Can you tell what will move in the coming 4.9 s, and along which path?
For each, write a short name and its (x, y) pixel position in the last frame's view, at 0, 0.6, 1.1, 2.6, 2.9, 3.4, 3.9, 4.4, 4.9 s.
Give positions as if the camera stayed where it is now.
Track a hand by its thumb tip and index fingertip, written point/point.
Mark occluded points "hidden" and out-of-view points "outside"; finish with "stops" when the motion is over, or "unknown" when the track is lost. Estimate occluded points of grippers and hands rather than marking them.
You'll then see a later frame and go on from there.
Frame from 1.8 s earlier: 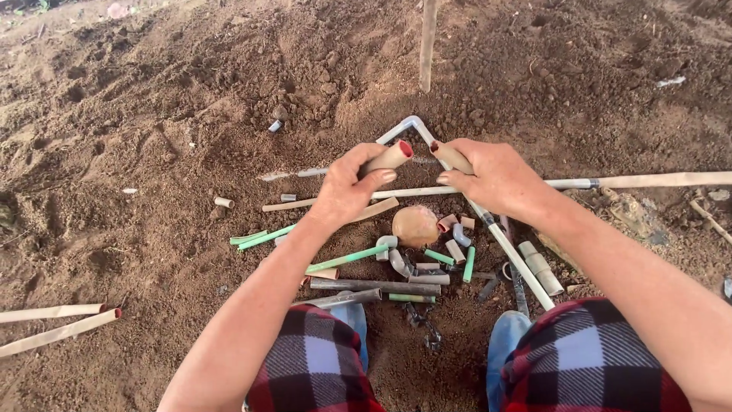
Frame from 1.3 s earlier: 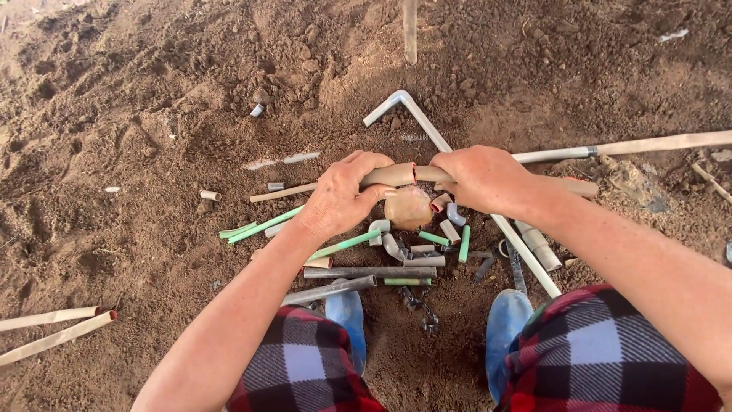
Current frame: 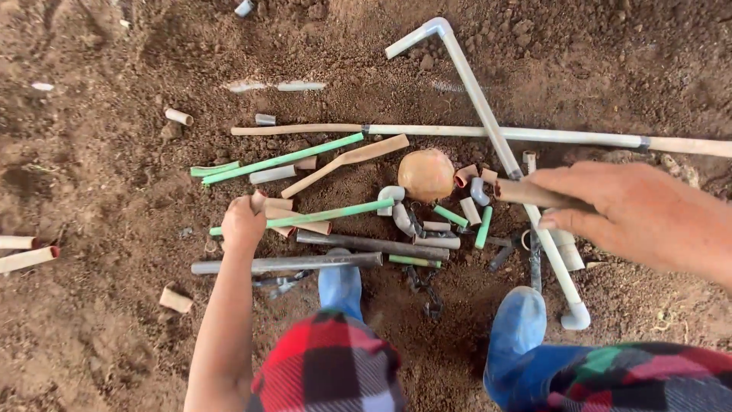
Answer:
narrow tan pipe piece: (543, 196) (507, 208) (488, 176) outside (660, 179) (564, 197) (546, 191) (541, 202) (701, 213)
tan pipe piece with red interior: (257, 203) (266, 189) (355, 168) (495, 211) (465, 180) (261, 194) (243, 224) (287, 219) (404, 204)
short light gray pipe: (272, 175) (285, 185) (385, 119) (516, 165) (507, 148) (506, 221) (483, 240) stops
flattened tan pipe piece: (297, 221) (297, 221) (297, 221) (297, 221) (297, 221) (297, 221) (297, 221) (299, 207) (511, 135)
left hand: (260, 210)/(253, 202) (276, 189)/(267, 181) (402, 145)/(389, 121) (523, 235)/(519, 182) (467, 196)/(479, 174) (267, 198)/(257, 203) (271, 208)/(269, 209) (266, 227)/(263, 218) (449, 195)/(452, 167)
right hand: (551, 213)/(521, 181) (517, 221)/(500, 194) (460, 192)/(459, 154) (699, 241)/(695, 216) (618, 215)/(599, 186) (564, 223)/(560, 207) (539, 204)/(524, 170) (534, 222)/(524, 189) (694, 161)/(635, 99)

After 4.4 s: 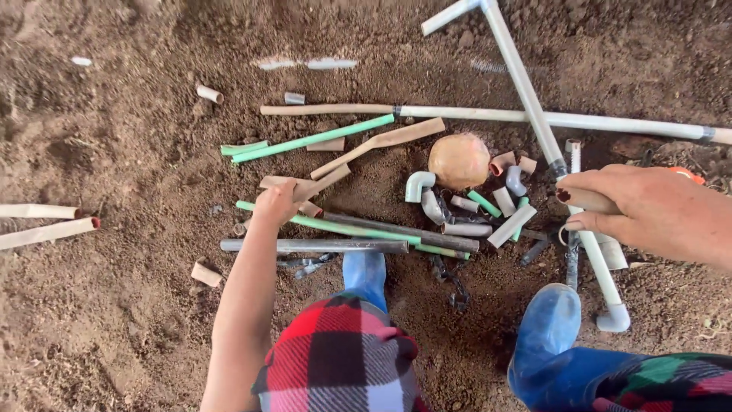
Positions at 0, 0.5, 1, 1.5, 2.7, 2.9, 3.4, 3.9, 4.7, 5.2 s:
narrow tan pipe piece: (586, 199) outside outside outside (695, 190) (661, 181) (651, 191) (632, 206) (616, 230) (617, 229)
tan pipe piece with red interior: (311, 199) (438, 202) (663, 222) (636, 273) (558, 184) (473, 180) (396, 186) (263, 275) (304, 258) (293, 214)
flattened tan pipe piece: (323, 183) (540, 118) (595, 192) (592, 193) (587, 97) (573, 118) (525, 196) stops
long dark gray pipe: (313, 246) (313, 246) (313, 246) (313, 246) (313, 246) (313, 246) (313, 246) (313, 246) (316, 213) (339, 185)
left hand: (290, 202)/(287, 193) (489, 195)/(495, 163) outside/(704, 193) outside/(724, 223) (573, 216)/(568, 188) (478, 209)/(474, 185) (400, 213)/(386, 205) (273, 245)/(264, 248) (277, 218)/(283, 224) (323, 221)/(319, 216)
right hand: (576, 221)/(568, 184) outside outside outside (659, 210)/(679, 187) (641, 213)/(650, 176) (625, 220)/(621, 164) (604, 238)/(595, 188) (597, 259)/(590, 218) (598, 256)/(594, 212)

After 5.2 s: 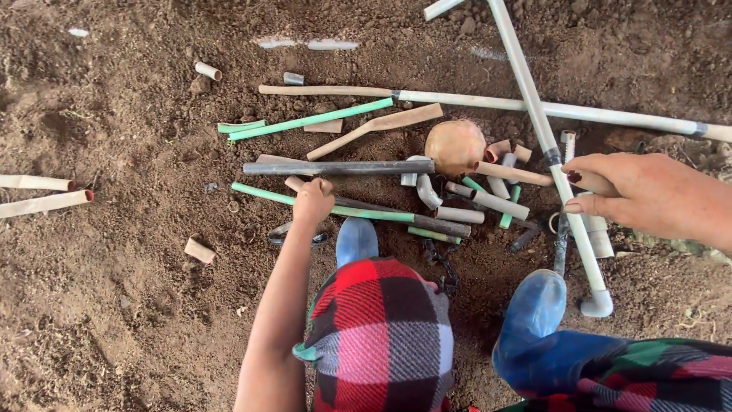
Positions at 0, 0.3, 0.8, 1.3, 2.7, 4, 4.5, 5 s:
narrow tan pipe piece: (592, 182) (591, 182) (599, 180) (596, 190) outside outside outside outside
tan pipe piece with red interior: (300, 187) (304, 189) (309, 187) (445, 131) (561, 148) (525, 158) (455, 175) (390, 190)
long green pipe: (323, 208) (322, 205) (333, 192) (366, 102) outside outside (725, 53) (686, 60)
left hand: (328, 194)/(324, 190) (335, 202)/(333, 200) (345, 197)/(340, 191) (423, 128)/(430, 132) (615, 172)/(598, 151) (573, 174)/(560, 153) (632, 190)/(605, 146) (498, 154)/(490, 147)
right hand: (575, 206)/(574, 170) (574, 204)/(573, 170) (580, 199)/(573, 168) (572, 196)/(564, 171) outside outside outside outside

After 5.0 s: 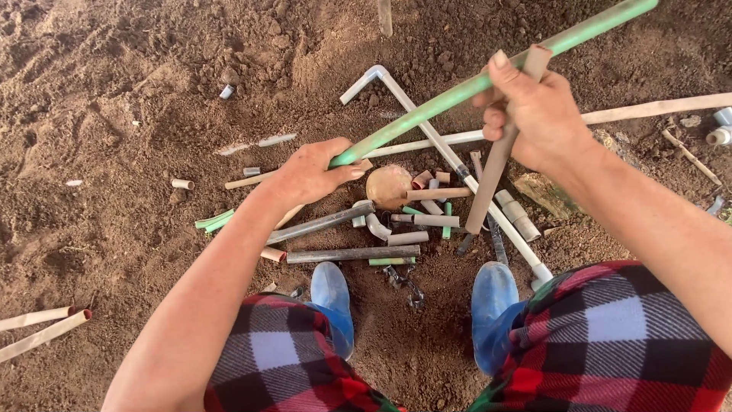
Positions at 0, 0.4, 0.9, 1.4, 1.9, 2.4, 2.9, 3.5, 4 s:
narrow tan pipe piece: (503, 143) (451, 200) (432, 198) (462, 216) stops
tan pipe piece with red interior: (292, 212) (289, 205) (234, 228) (173, 252) (191, 223) (195, 222) (176, 244) hidden hidden
long green pipe: (475, 86) (412, 147) (341, 131) (327, 151) (326, 152) (329, 156) (323, 165) (326, 171) (335, 158)
gray elbow pipe fitting: (360, 212) (360, 212) (360, 212) (360, 212) hidden hidden hidden (385, 181) (525, 95)
left hand: (358, 168)/(354, 166) (398, 167)/(400, 145) (331, 147)/(339, 137) (330, 156)/(336, 144) (328, 156)/(337, 146) (330, 158)/(340, 152) (323, 164)/(330, 161) (325, 166)/(325, 172) (342, 163)/(337, 157)
right hand: (494, 60)/(485, 83) (404, 133)/(409, 152) (412, 215)/(426, 201) (407, 216)/(411, 205) (349, 218)/(355, 214) (349, 219)/(358, 216) (357, 200)/(359, 200) (395, 184)/(389, 174) (544, 121)/(534, 105)

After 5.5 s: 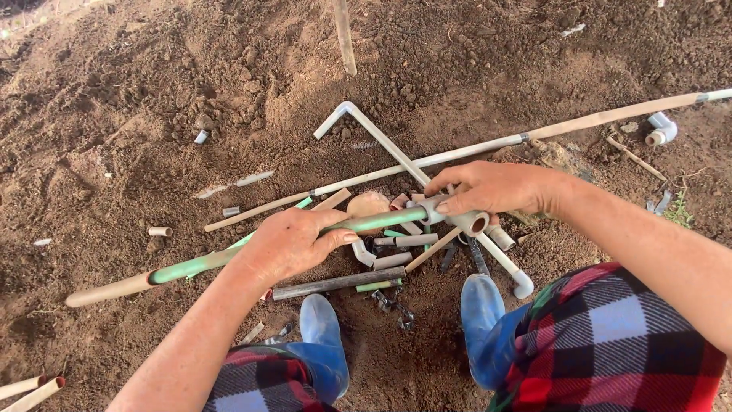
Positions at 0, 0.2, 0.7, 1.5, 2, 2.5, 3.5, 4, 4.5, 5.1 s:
tan pipe piece with red interior: (110, 291) (130, 324) (155, 324) (212, 288) (138, 308) (144, 313) (187, 312) (220, 309) hidden hidden
long green pipe: (292, 243) (306, 223) (319, 218) (334, 221) (293, 231) (296, 226) (332, 217) (366, 219) (351, 210) (350, 215)
gray elbow pipe fitting: (454, 213) (466, 162) (481, 132) (444, 157) (432, 166) (440, 154) (423, 211) (403, 231) (385, 217) (400, 213)
left hand: (349, 226)/(347, 217) (334, 214)/(335, 208) (334, 208)/(338, 209) (354, 213)/(358, 218) (339, 210)/(339, 207) (333, 212)/(332, 206) (358, 226)/(353, 189) (383, 230)/(375, 207) (367, 225)/(358, 209) (367, 224)/(357, 214)
right hand: (435, 199)/(432, 189) (456, 167)/(449, 148) (466, 131)/(468, 114) (428, 160)/(435, 144) (431, 181)/(430, 150) (444, 169)/(439, 139) (409, 211)/(408, 194) (391, 208)/(385, 209) (387, 259)/(377, 201) (402, 236)/(388, 207)

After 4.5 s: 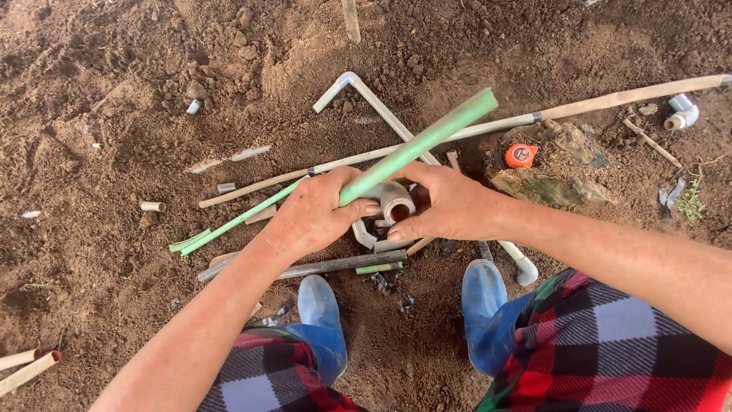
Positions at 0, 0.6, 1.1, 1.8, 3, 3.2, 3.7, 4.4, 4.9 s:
tan pipe piece with red interior: hidden hidden hidden hidden hidden hidden hidden (177, 281) (154, 298)
long green pipe: (355, 190) (354, 195) (327, 193) (326, 194) (329, 195) (332, 195) (326, 197) (313, 211) (301, 225)
gray elbow pipe fitting: (391, 199) (407, 195) (467, 128) (478, 125) (460, 147) (457, 149) (492, 114) (451, 153) (434, 165)
left hand: (372, 207)/(362, 190) (371, 205)/(361, 194) (347, 204)/(341, 196) (344, 209)/(337, 204) (349, 208)/(343, 203) (356, 208)/(351, 203) (341, 210)/(338, 206) (343, 212)/(344, 197) (379, 197)/(384, 184)
right hand: (393, 243)/(382, 182) (408, 219)/(394, 189) (447, 167)/(440, 127) (462, 165)/(459, 126) (447, 180)/(448, 148) (448, 180)/(447, 148) (470, 146)/(467, 112) (429, 187)/(425, 151) (415, 196)/(414, 165)

